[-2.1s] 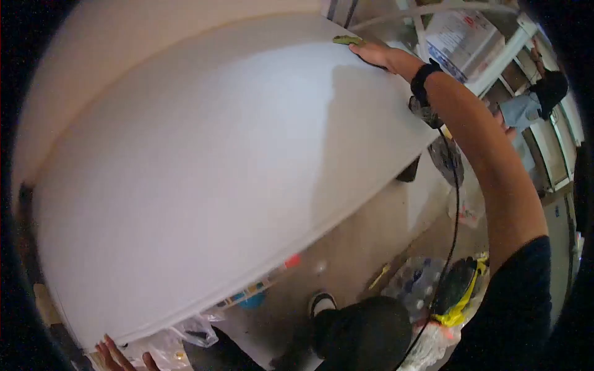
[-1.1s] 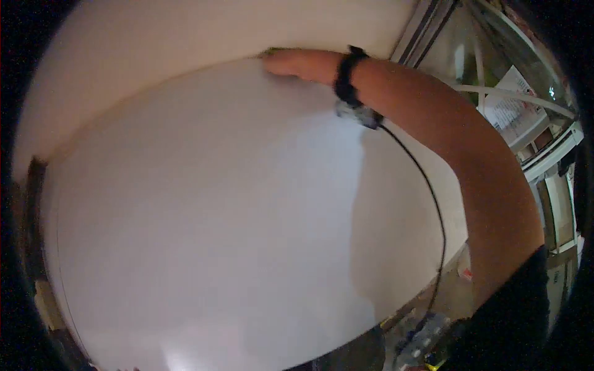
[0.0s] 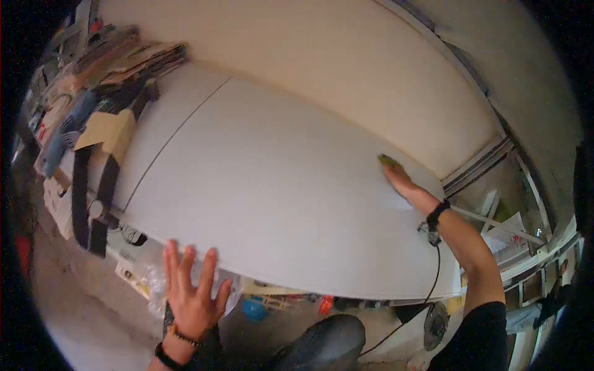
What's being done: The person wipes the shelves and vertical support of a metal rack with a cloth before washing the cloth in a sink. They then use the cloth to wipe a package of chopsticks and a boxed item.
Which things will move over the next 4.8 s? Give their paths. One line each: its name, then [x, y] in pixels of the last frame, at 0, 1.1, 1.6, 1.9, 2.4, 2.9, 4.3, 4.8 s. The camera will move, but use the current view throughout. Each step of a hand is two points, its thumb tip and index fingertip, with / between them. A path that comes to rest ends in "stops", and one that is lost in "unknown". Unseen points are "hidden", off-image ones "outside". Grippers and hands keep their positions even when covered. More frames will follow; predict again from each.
green cleaning cloth: [388, 162] [195, 175] [291, 108] [170, 125] [239, 127] [278, 263] [269, 269] [439, 286]
left hand: [222, 281]/[211, 253] [212, 283]/[208, 256] [206, 285]/[203, 254] [207, 294]/[200, 257] outside [193, 274]/[165, 238] [167, 358]/[162, 329] [193, 365]/[192, 345]
right hand: [385, 168]/[385, 159] [195, 199]/[201, 168] [287, 116]/[284, 111] [160, 144]/[172, 123] [233, 157]/[231, 135] [285, 293]/[273, 244] [258, 287]/[249, 269] [435, 291]/[436, 281]

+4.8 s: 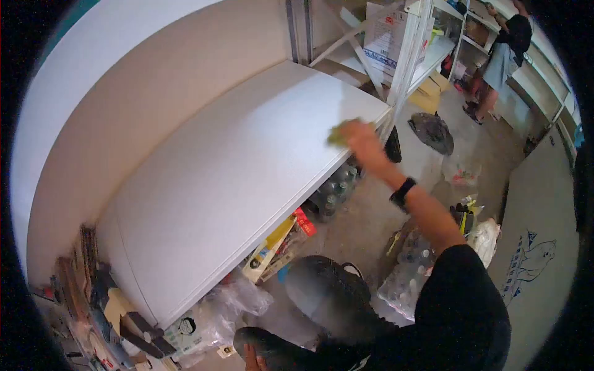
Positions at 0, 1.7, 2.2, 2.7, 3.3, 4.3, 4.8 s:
green cleaning cloth: [345, 134] hidden hidden outside outside [106, 66] outside

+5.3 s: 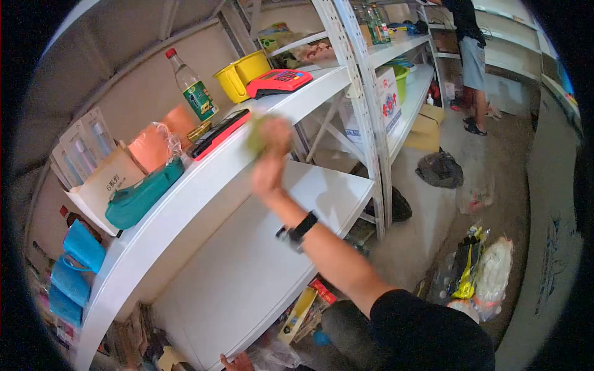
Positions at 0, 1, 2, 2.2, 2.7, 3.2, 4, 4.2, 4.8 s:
green cleaning cloth: [262, 136] [298, 125] [130, 361] [156, 268] [111, 321] [94, 341] [263, 159] [131, 261] [123, 290]
right hand: [258, 149]/[266, 123] [277, 142]/[278, 137] [125, 355]/[126, 353] [153, 285]/[145, 268] [116, 325]/[101, 319] [101, 344]/[87, 339] [242, 177]/[244, 179] [132, 270]/[123, 248] [130, 298]/[121, 287]

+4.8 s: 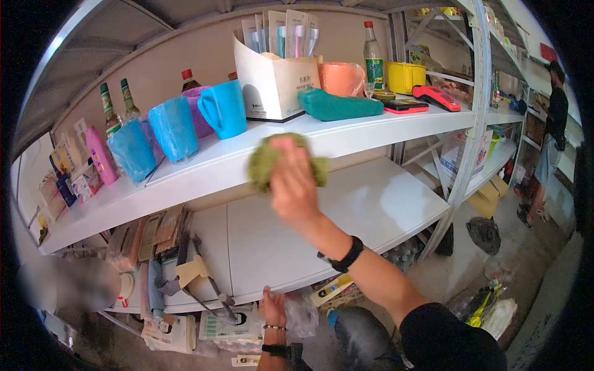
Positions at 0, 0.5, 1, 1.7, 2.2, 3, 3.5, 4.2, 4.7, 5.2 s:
green cleaning cloth: [283, 163] [304, 154] [312, 163] [198, 186] [274, 167] [234, 176] [263, 178] [205, 193] [249, 168] [125, 293]
left hand: [265, 288]/[268, 287] [266, 289]/[267, 288] [266, 288]/[268, 288] [266, 288]/[270, 291] [266, 287]/[270, 291] [264, 287]/[269, 291] [270, 285]/[276, 288] [267, 287]/[269, 294] [267, 288]/[270, 289] [243, 340]/[250, 330]
right hand: [284, 174]/[283, 159] [294, 172]/[292, 154] [297, 178]/[297, 167] [199, 197]/[173, 190] [269, 183]/[242, 177] [241, 178]/[215, 170] [245, 158]/[249, 144] [204, 187]/[206, 183] [246, 167]/[257, 145] [125, 280]/[116, 278]

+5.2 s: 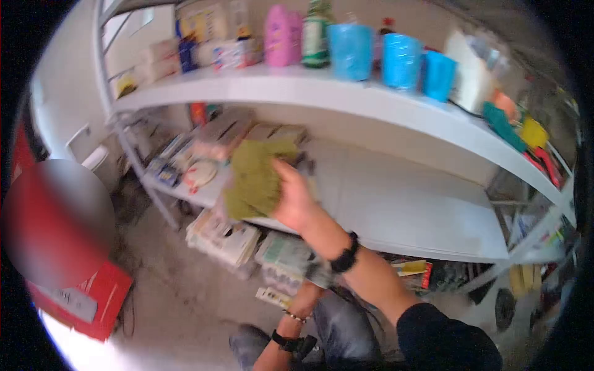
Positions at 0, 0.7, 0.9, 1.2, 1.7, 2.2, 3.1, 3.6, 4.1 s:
green cleaning cloth: [255, 176] [261, 287] [282, 274] [367, 212] [241, 85] [242, 78] [254, 87] [258, 88] [146, 101]
left hand: [328, 277]/[334, 270] [245, 291]/[255, 278] [275, 279]/[275, 270] [253, 261]/[251, 254] [224, 283]/[232, 280] [195, 279]/[204, 280] [173, 266]/[183, 266] [188, 273]/[200, 273] [163, 256]/[172, 257]
right hand: [270, 161]/[251, 155] [270, 278]/[263, 249] [292, 263]/[279, 249] [389, 208]/[376, 197] [237, 101]/[233, 79] [236, 85]/[237, 74] [269, 95]/[239, 79] [268, 107]/[245, 79] [151, 108]/[144, 98]

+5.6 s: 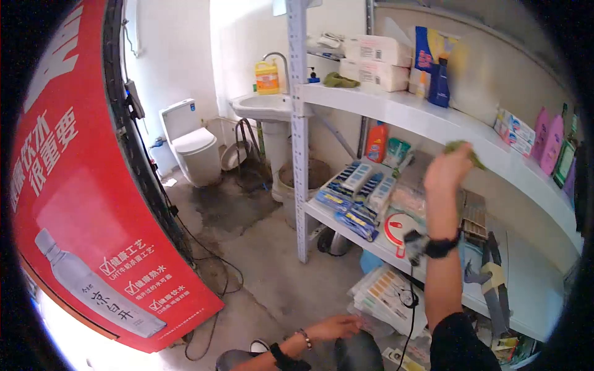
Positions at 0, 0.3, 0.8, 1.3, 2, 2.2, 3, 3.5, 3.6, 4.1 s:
green cleaning cloth: [461, 154] [303, 113] [291, 103] [296, 100] [295, 93] [294, 98] [305, 124] [273, 66] [288, 83] [292, 102]
left hand: [358, 324]/[363, 324] [353, 325]/[361, 317] [344, 308]/[344, 308] [339, 311]/[334, 314] [306, 171]/[299, 159] stops
right hand: [466, 144]/[451, 147] [296, 113]/[306, 106] [300, 109]/[291, 100] [308, 109]/[296, 101] [302, 108]/[298, 96] [301, 111]/[299, 97] [308, 134]/[308, 119] [282, 77]/[277, 64] [292, 90]/[285, 79] [298, 112]/[288, 106]

